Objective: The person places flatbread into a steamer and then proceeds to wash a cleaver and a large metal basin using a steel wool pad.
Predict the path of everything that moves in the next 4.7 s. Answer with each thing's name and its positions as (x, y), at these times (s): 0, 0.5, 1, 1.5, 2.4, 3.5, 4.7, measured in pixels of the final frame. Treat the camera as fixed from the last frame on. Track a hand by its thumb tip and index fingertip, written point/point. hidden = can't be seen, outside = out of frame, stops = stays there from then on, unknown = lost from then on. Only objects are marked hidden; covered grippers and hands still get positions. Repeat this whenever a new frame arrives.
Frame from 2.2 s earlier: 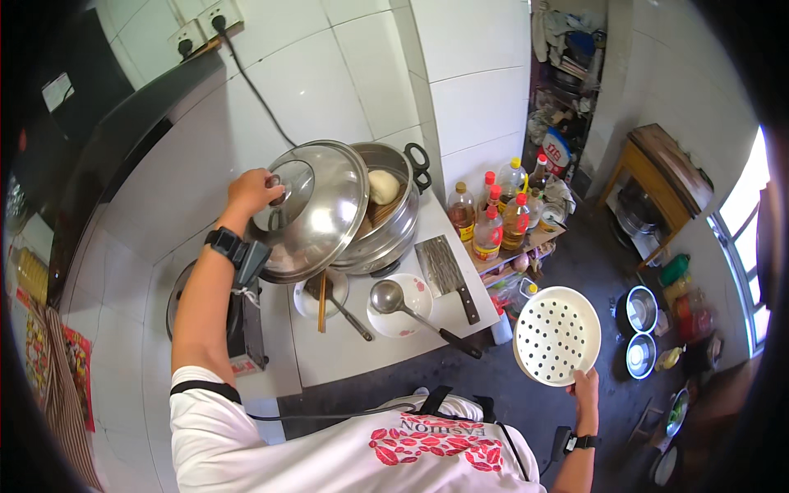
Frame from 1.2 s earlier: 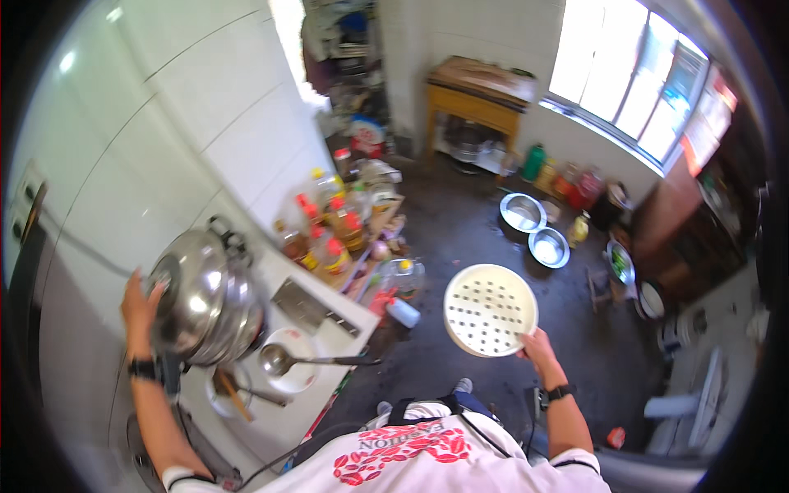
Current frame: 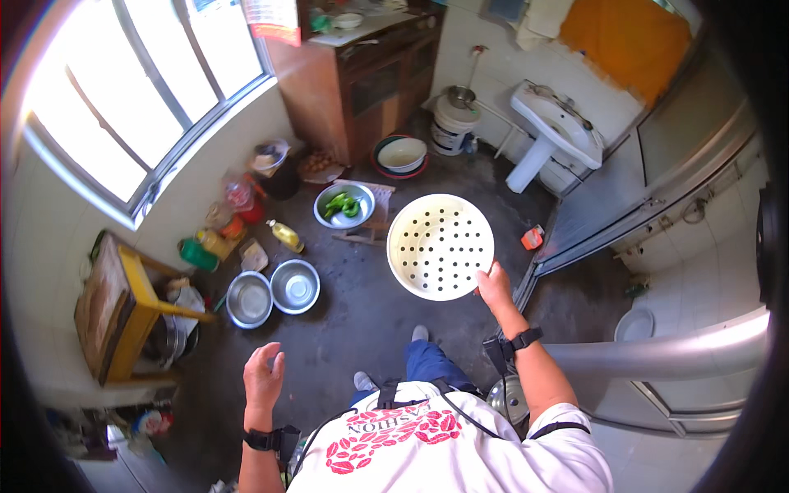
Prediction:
white perforated steamer tray: (440, 246) (498, 182) (472, 66) outside outside hidden hidden
left hand: (280, 357)/(276, 348) (344, 278)/(340, 274) (357, 201)/(349, 201) (371, 185)/(361, 188) (451, 203)/(446, 212) (502, 268)/(503, 273) (502, 370)/(499, 374)
right hand: (480, 273)/(481, 267) (519, 218)/(515, 220) (496, 100)/(493, 105) (450, 16)/(448, 21) (412, 28)/(410, 30) (321, 227)/(323, 229) (350, 287)/(348, 285)

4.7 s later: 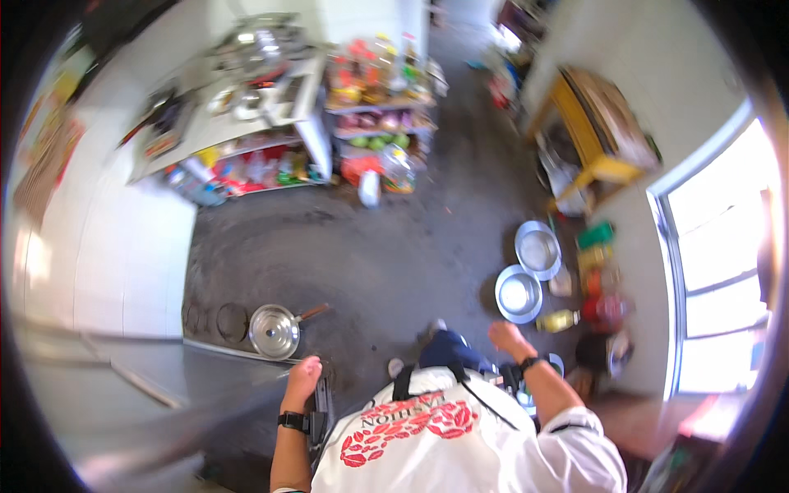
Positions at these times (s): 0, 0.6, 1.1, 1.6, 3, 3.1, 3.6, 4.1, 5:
cleaver with dark handle: (290, 94) (290, 94) (290, 94) (295, 102) (533, 230) (532, 236) (521, 269) (507, 282) (520, 291)
left hand: (321, 367)/(319, 361) (306, 209)/(306, 204) (295, 123)/(289, 117) (291, 125)/(285, 128) (497, 221)/(495, 218) (499, 229)/(496, 225) (496, 273)/(496, 269) (488, 291)/(490, 285) (500, 294)/(504, 291)
right hand: (494, 340)/(495, 339) (505, 333)/(507, 335) (482, 297)/(478, 303) (466, 316)/(464, 318) (503, 343)/(500, 345) (506, 338)/(502, 340) (507, 322)/(503, 324) (507, 315)/(504, 314) (511, 286)/(514, 282)

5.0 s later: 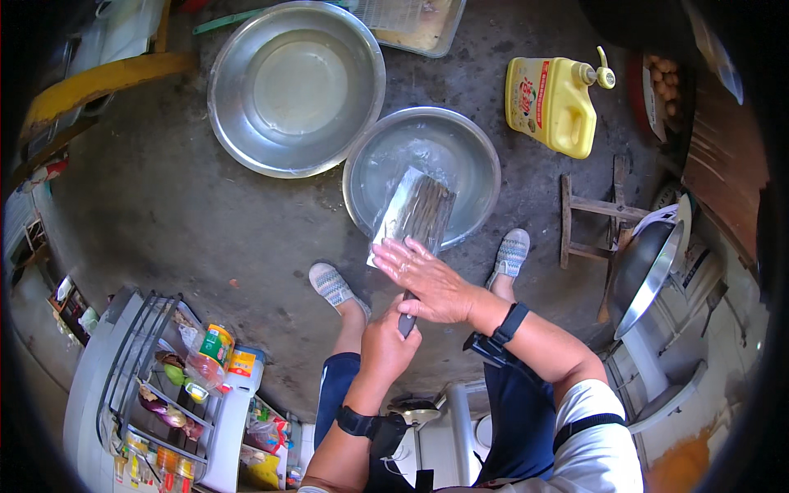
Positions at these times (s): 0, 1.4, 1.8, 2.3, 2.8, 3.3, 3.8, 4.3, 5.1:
cleaver with dark handle: (413, 228) (415, 244) (416, 246) (390, 240) (395, 229) (395, 249) (398, 239) (425, 291) hidden
left hand: (413, 328)/(405, 293) (417, 334)/(407, 302) (405, 331)/(395, 314) (398, 325)/(398, 314) (389, 330)/(395, 323) (387, 338)/(392, 332) (393, 335)/(395, 331) (410, 384)/(413, 380) outside
right hand: (398, 303)/(381, 257) (436, 211)/(434, 182) (458, 178)/(449, 175) (440, 173)/(430, 172) (397, 310)/(376, 247) (427, 180)/(432, 153) (399, 302)/(388, 255) (406, 350)/(392, 285) (529, 417)/(531, 400)

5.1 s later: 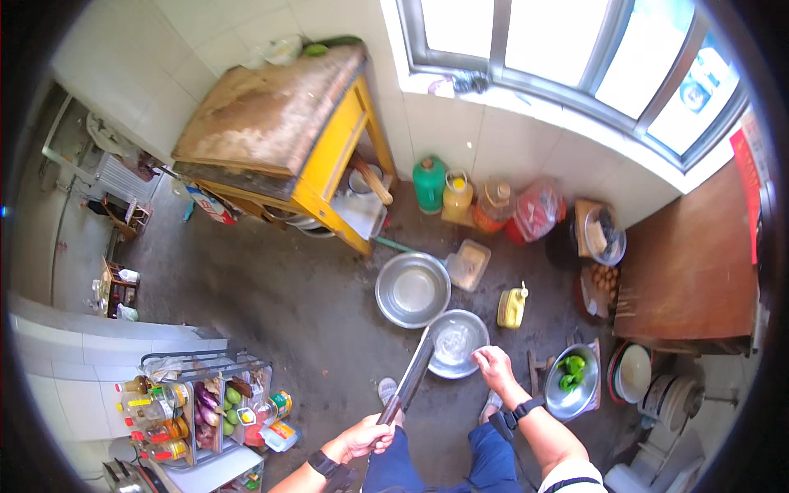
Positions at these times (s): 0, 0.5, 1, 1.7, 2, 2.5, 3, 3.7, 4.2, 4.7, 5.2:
cleaver with dark handle: (413, 373) (258, 384) (176, 340) (159, 158) (192, 118) (208, 106) (202, 103) stops
left hand: (392, 431)/(389, 431) (275, 422)/(272, 421) (204, 390)/(203, 388) (160, 211)/(155, 210) (187, 160)/(180, 158) (197, 143)/(193, 138) (203, 155)/(201, 140) (274, 171)/(278, 146) (305, 168)/(311, 134) (324, 137)/(326, 113) (338, 122)/(337, 117)
right hand: (476, 356)/(476, 354) (495, 365)/(497, 356) (516, 345)/(514, 340) (457, 281)/(460, 279) (439, 325)/(446, 325) (372, 380)/(382, 380) (383, 398)/(387, 400) (349, 469)/(353, 469) (366, 466)/(369, 465) (357, 460)/(362, 459) (348, 459)/(355, 458)

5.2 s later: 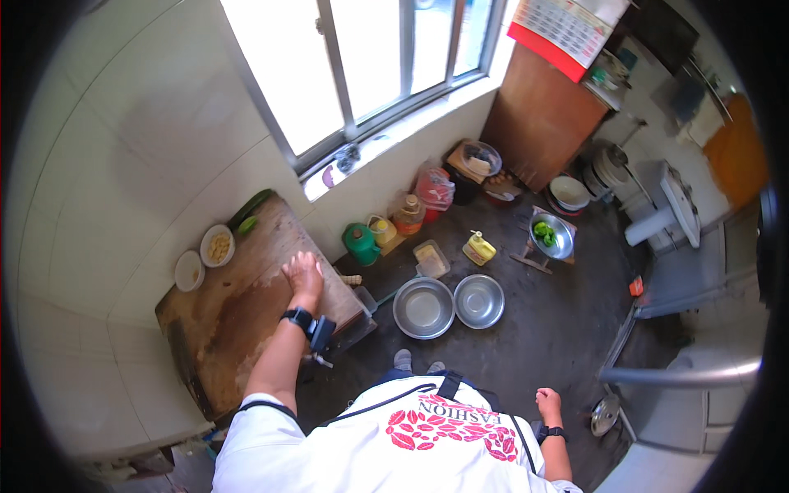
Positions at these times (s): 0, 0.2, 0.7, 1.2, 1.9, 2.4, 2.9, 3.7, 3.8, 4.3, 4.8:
left hand: (317, 264)/(312, 262) (356, 283)/(354, 281) (364, 280)/(366, 262) (365, 292)/(365, 272) (405, 298)/(407, 282) (411, 300)/(412, 288) (409, 296)/(409, 287) (360, 292)/(358, 279) (365, 293)/(363, 280) (373, 296)/(369, 278) (380, 299)/(374, 277)
right hand: (540, 393)/(540, 389) (533, 406)/(533, 403) (520, 418)/(521, 416) (490, 447)/(488, 447) unknown

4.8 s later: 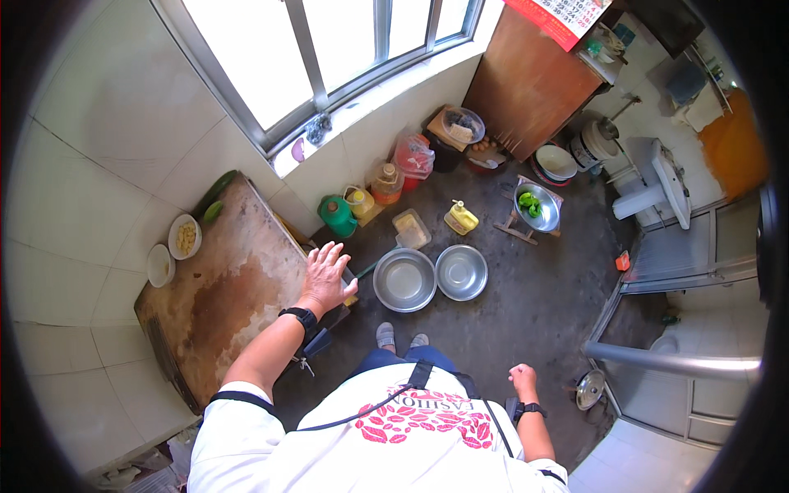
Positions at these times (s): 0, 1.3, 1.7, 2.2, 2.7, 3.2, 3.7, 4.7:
left hand: (355, 281)/(348, 257) (340, 289)/(336, 267) (344, 288)/(337, 268) unknown
right hand: (514, 370)/(512, 372) (496, 274)/(495, 276) (492, 272)/(493, 276) (491, 265)/(492, 268) (495, 272)/(493, 273) (483, 273)/(483, 276) (471, 246)/(470, 249) (328, 149)/(313, 132)

